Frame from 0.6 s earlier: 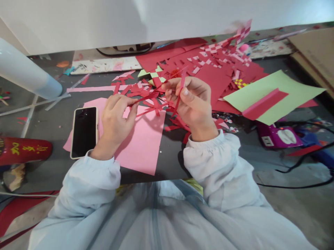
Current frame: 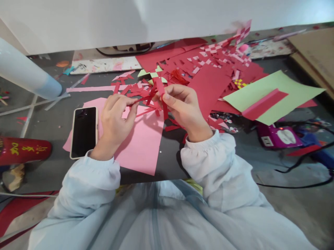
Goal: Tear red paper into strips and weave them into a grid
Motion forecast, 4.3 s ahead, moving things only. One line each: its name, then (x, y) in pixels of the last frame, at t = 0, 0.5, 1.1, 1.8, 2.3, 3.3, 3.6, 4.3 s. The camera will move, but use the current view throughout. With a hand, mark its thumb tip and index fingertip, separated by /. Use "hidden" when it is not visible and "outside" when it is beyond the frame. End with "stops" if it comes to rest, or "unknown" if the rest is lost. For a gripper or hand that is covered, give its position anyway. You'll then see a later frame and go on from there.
red paper strip lattice: (142, 99) (136, 103) (133, 107) (135, 108) (136, 111) (144, 135) (145, 139) (145, 139)
folded red paper strip: (163, 98) (158, 110) (153, 102) (146, 110) (144, 108) (152, 139) (151, 143) (151, 143)
left hand: (135, 104)/(136, 106) (135, 102)/(134, 108) (134, 98)/(130, 102) (136, 97)/(131, 103) (138, 99)/(133, 103) (144, 125)/(141, 128) (136, 122)/(132, 125) (123, 112)/(122, 110)
right hand: (163, 95)/(162, 100) (150, 99)/(152, 110) (152, 98)/(152, 101) (141, 110)/(144, 110) (141, 108)/(144, 108) (152, 134)/(161, 143) (147, 120)/(156, 129) (143, 111)/(152, 121)

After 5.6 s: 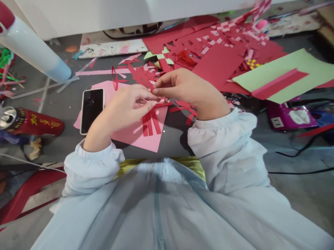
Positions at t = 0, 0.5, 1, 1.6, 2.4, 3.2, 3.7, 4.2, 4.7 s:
folded red paper strip: (151, 89) (163, 103) (163, 124) (136, 136) (131, 133) (147, 135) (151, 124) (150, 127) (145, 123)
left hand: (153, 104)/(158, 106) (161, 129)/(157, 114) (148, 139)/(149, 127) (118, 141)/(124, 130) (115, 141)/(115, 133) (128, 142)/(134, 133) (138, 132)/(138, 127) (135, 128)/(139, 119) (129, 122)/(134, 119)
right hand: (148, 95)/(154, 98) (149, 112)/(162, 118) (158, 120)/(166, 124) (150, 138)/(153, 132) (148, 132)/(148, 130) (151, 123)/(150, 127) (154, 124)/(150, 125) (153, 132)/(147, 126) (154, 118)/(153, 117)

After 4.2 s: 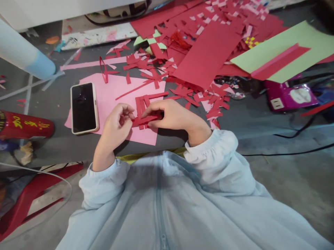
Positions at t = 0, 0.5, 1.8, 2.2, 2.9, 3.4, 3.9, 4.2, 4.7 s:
folded red paper strip: (145, 120) (139, 117) (141, 111) (141, 112) (141, 108) (142, 112) (140, 109) (140, 108) (145, 108)
left hand: (129, 123)/(133, 113) (122, 117)/(128, 114) (122, 124)/(135, 122) (123, 121)/(134, 120) (135, 122)/(142, 120) (135, 124)/(145, 126) (132, 120)/(141, 118) (134, 119)/(140, 117) (134, 119)/(140, 109)
right hand: (149, 126)/(142, 120) (148, 111)/(148, 109) (149, 105)/(151, 101) (148, 105)/(151, 101) (147, 104)/(149, 101) (150, 106)/(150, 101) (149, 107)/(149, 102) (146, 104)/(148, 101) (149, 102)/(145, 94)

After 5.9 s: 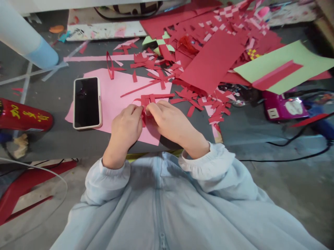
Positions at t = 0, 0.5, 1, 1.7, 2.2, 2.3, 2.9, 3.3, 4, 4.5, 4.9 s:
folded red paper strip: hidden (154, 112) (157, 111) (155, 102) (157, 107) stops
folded red paper strip: (145, 111) (152, 103) (155, 101) (149, 114) (151, 108) (152, 108) (151, 109) (151, 109) (157, 101) (145, 110) (147, 111)
left hand: (138, 116)/(142, 111) (139, 117)/(143, 112) (140, 118)/(148, 110) (137, 116)/(141, 110) (139, 117)/(143, 113) (138, 116)/(143, 114) (140, 116)/(142, 113) (140, 116)/(142, 113) (140, 119)/(146, 113) (124, 116)/(132, 111) (127, 117)/(135, 111)
right hand: (154, 114)/(147, 116) (160, 107)/(161, 100) (164, 100)/(163, 94) (161, 118)/(155, 112) (160, 119)/(165, 115) (159, 122)/(163, 113) (162, 120)/(159, 119) (161, 118)/(159, 119) (170, 98)/(168, 93) (165, 113)/(159, 109) (165, 116)/(158, 116)

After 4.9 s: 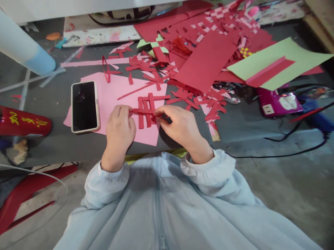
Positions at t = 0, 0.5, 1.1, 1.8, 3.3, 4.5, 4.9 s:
folded red paper strip: (144, 112) (147, 112) (149, 109) (150, 112) (152, 111) stops
left hand: (125, 120)/(132, 113) (128, 120)/(136, 114) (139, 118)/(144, 117) (141, 120)/(146, 116) (148, 127)/(152, 127) stops
right hand: (161, 117)/(155, 117) (160, 115)/(158, 113) (166, 111)/(161, 111) (157, 122)/(156, 122) stops

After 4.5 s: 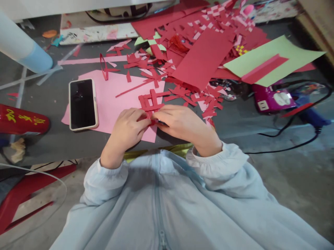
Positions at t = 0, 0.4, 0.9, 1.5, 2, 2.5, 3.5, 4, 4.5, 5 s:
folded red paper strip: (154, 99) (154, 99) (154, 99) (154, 98) (155, 99) (154, 99) (154, 100) (155, 106) (155, 105) (155, 102)
folded red paper strip: (151, 108) (151, 108) (151, 108) (151, 108) (152, 108) (151, 108) (152, 107) (154, 101) (154, 99) (144, 110)
left hand: (147, 123)/(150, 123) (148, 124)/(150, 123) (146, 122)/(150, 121) (146, 123)/(149, 122) (145, 123)/(150, 122) (146, 123)/(150, 122) (142, 117)/(145, 112) (141, 117)/(144, 112) (144, 119)/(146, 114) (126, 117)/(134, 114)
right hand: (158, 121)/(153, 122) (156, 120)/(152, 120) (155, 121)/(154, 120) (153, 125)/(153, 120) (153, 124)/(154, 119) (156, 119)/(154, 119) (158, 117)/(154, 120) (164, 96)/(166, 95) (162, 97)/(163, 96) (160, 110)/(156, 112)

